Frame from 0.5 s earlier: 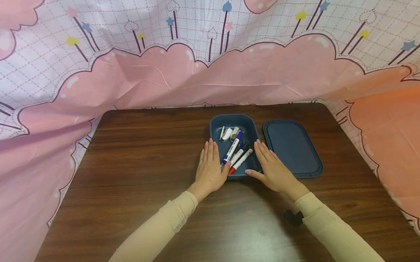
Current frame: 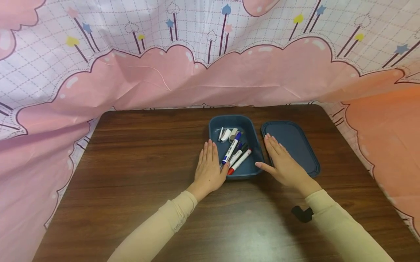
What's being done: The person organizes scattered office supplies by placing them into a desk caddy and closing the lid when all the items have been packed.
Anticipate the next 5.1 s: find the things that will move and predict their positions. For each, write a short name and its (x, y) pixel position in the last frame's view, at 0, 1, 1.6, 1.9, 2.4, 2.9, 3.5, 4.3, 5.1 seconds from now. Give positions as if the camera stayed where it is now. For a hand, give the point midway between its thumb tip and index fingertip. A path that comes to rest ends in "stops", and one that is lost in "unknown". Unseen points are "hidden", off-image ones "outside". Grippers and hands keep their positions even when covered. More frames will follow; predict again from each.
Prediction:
right hand: (263, 151) (316, 130) (310, 144) (307, 149) (305, 151) (305, 154) (304, 155) (305, 153) (311, 145)

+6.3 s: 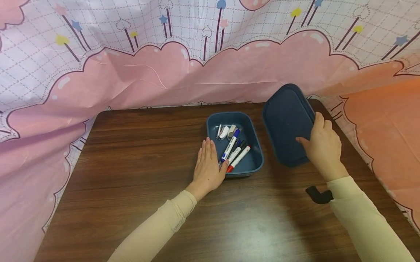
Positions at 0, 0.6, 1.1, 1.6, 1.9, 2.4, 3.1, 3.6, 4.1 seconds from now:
dark blue plastic lid: (291, 124) (287, 121) (283, 117) (276, 117) (272, 119) (268, 119) (264, 128) (263, 126) (241, 130)
right hand: (309, 125) (304, 121) (301, 118) (290, 120) (284, 119) (275, 123) (258, 133) (248, 142) (275, 124)

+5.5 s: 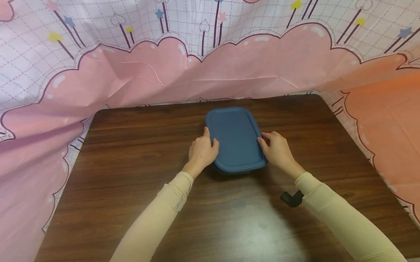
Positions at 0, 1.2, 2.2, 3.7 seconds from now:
left hand: (214, 132) (213, 132) (213, 132) (221, 146)
right hand: (262, 137) (259, 139) (258, 139) (252, 142)

